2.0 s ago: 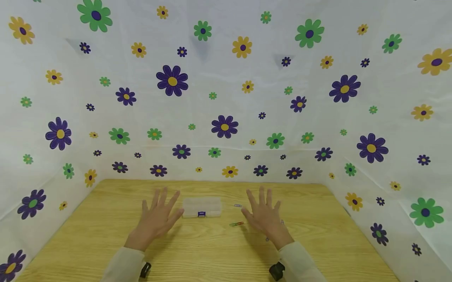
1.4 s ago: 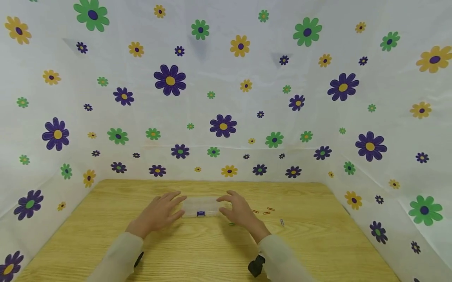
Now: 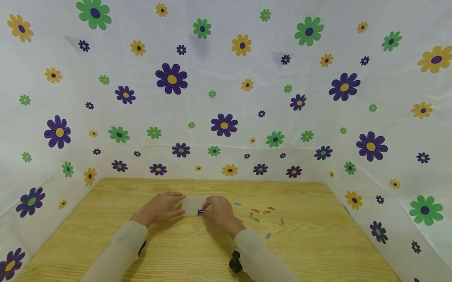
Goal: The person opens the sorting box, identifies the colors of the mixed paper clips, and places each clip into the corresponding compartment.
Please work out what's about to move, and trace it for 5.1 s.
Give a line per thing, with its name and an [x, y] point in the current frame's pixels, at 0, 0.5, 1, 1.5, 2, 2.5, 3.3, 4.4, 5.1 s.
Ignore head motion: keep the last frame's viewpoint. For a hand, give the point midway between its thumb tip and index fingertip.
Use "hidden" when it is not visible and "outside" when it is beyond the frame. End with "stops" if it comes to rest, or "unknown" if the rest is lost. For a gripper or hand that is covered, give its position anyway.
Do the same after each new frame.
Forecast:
right hand: [206, 209] [206, 209] [205, 208] [206, 209] [206, 209] [208, 204] [212, 197] [214, 184] [211, 187]

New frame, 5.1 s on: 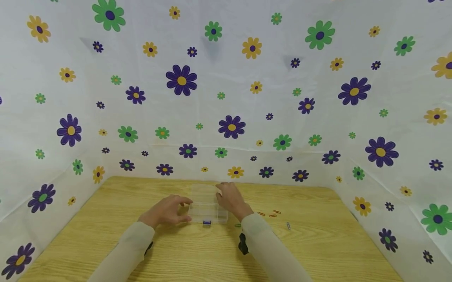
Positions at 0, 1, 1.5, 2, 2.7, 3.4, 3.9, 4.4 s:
right hand: [218, 188] [214, 198] [215, 198] [216, 198] [218, 194] [227, 195] [230, 194] [237, 204]

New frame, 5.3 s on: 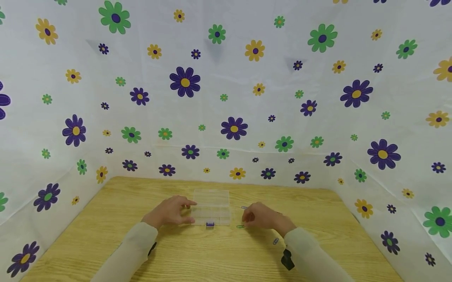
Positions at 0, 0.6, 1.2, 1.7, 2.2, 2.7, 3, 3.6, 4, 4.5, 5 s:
green paper clip: [240, 226] [241, 226] [240, 227] [239, 219] [228, 211] [219, 209] [216, 209] [213, 211] [215, 216] stops
right hand: [245, 222] [243, 224] [243, 224] [241, 216] [231, 210] [223, 207] [220, 207] [217, 208] [218, 207] [225, 205] [233, 208]

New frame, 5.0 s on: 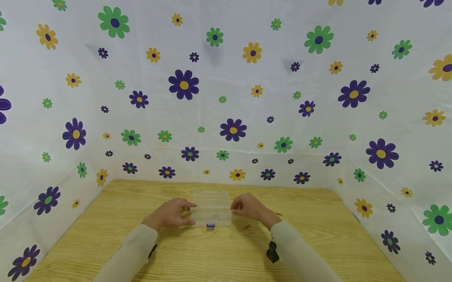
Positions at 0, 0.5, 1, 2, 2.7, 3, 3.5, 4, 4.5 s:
red paper clip: [247, 227] [247, 227] [247, 227] [246, 226] [244, 226] [241, 222] [232, 216] [226, 212] [223, 210]
right hand: [233, 209] [240, 213] [247, 218] [248, 223] [246, 222] [244, 220] [236, 215] [230, 211] [227, 208]

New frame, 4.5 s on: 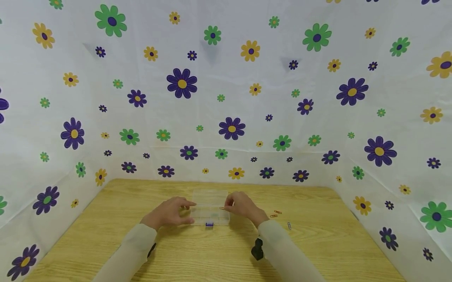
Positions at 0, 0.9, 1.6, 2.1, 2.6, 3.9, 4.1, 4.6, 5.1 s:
red paper clip: hidden hidden hidden hidden [261, 214] [260, 211] [256, 208] [247, 206] [237, 207]
right hand: [226, 207] [233, 207] [249, 207] [257, 209] [262, 211] [261, 210] [258, 208] [251, 205] [241, 206]

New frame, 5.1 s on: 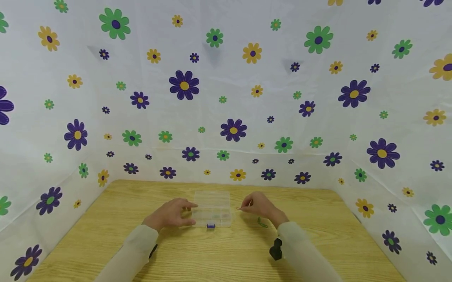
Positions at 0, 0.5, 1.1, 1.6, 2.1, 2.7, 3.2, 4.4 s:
red paper clip: [239, 208] [230, 210] [226, 210] [227, 214] stops
red paper clip: hidden hidden [276, 218] hidden hidden hidden [274, 217] [262, 215]
right hand: [242, 207] [234, 207] [229, 209] [233, 206] [250, 207] [267, 213] [275, 216] [264, 214]

